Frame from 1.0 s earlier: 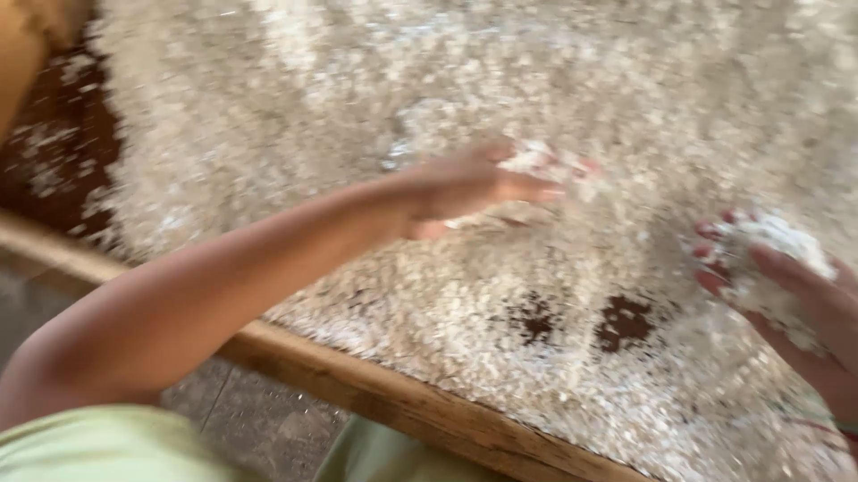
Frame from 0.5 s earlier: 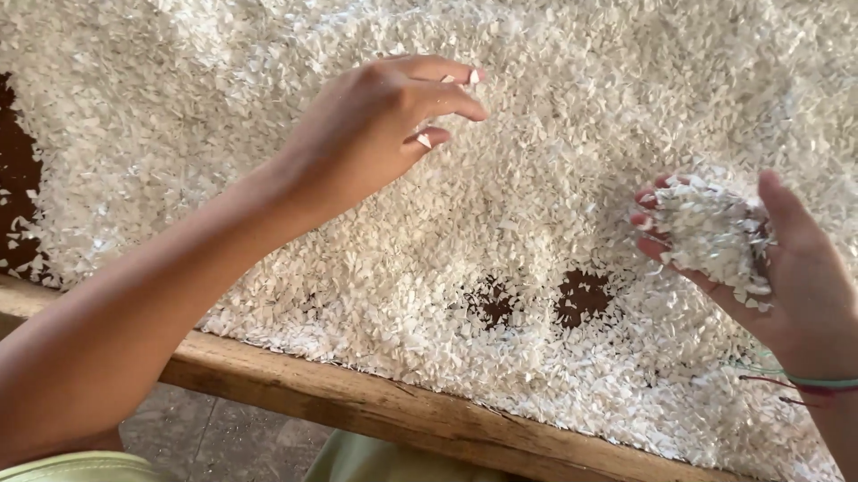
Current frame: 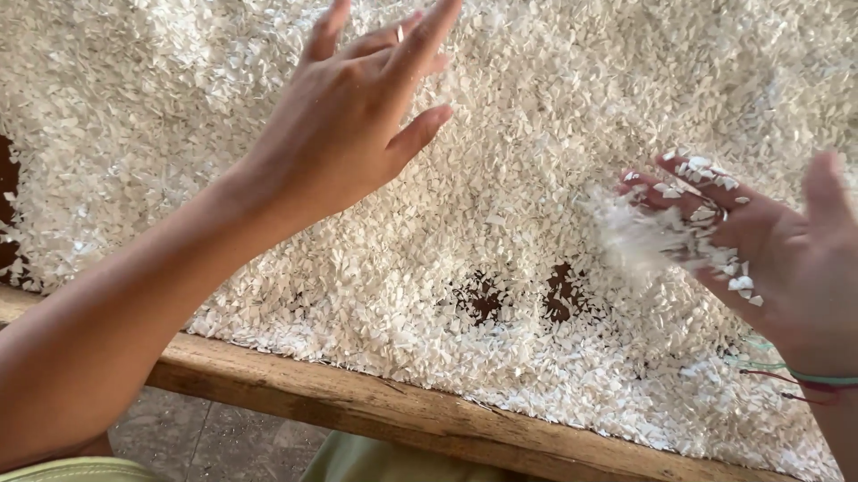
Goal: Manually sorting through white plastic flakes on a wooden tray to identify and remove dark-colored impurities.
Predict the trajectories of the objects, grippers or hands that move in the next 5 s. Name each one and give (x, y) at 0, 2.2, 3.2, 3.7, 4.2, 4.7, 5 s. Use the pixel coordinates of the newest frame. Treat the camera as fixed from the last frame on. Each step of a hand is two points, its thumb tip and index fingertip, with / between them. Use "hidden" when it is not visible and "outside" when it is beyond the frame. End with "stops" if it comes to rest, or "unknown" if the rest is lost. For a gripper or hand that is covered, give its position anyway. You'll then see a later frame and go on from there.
pile of white plastic flakes: (496, 187) (460, 144) (316, 77) (327, 83) (295, 73) (338, 84) (330, 94)
left hand: (451, 119)/outside (542, 287)/(574, 219) outside outside outside outside outside
right hand: (772, 201)/(719, 229) (709, 217)/(696, 167) (190, 329)/(106, 314) (90, 197)/(25, 159) (80, 131)/(7, 86) (126, 89)/(10, 52) outside

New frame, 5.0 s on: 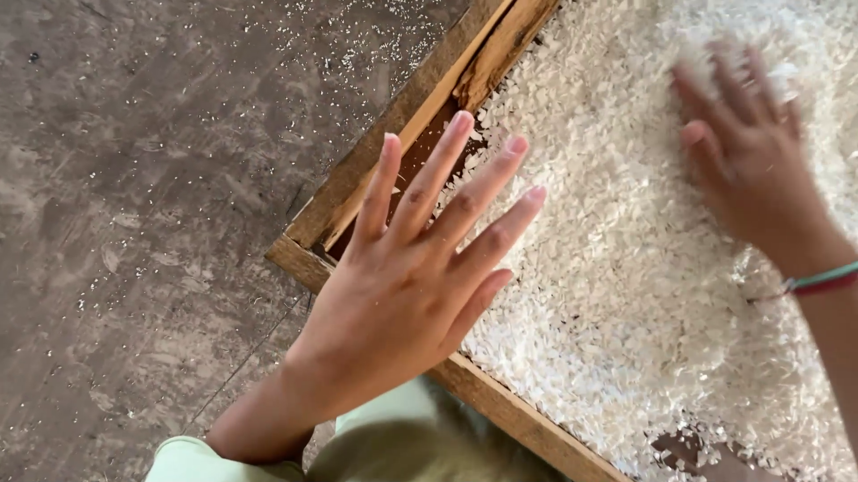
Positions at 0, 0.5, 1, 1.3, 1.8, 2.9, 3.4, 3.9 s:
pile of white plastic flakes: (670, 228) (684, 211) (686, 209) (693, 200) (695, 206) (695, 206) (710, 263) (677, 281)
left hand: (516, 272)/(544, 191) (517, 293)/(551, 206) (509, 304)/(550, 211) (514, 303)/(556, 209) (515, 301)/(558, 214) (571, 382)/(663, 380) outside (783, 272)/(794, 226)
right hand: (687, 126)/(678, 63) (499, 297)/(465, 267) outside (674, 19)/outside (564, 379)/(522, 299) (814, 400)/(798, 325) outside unknown

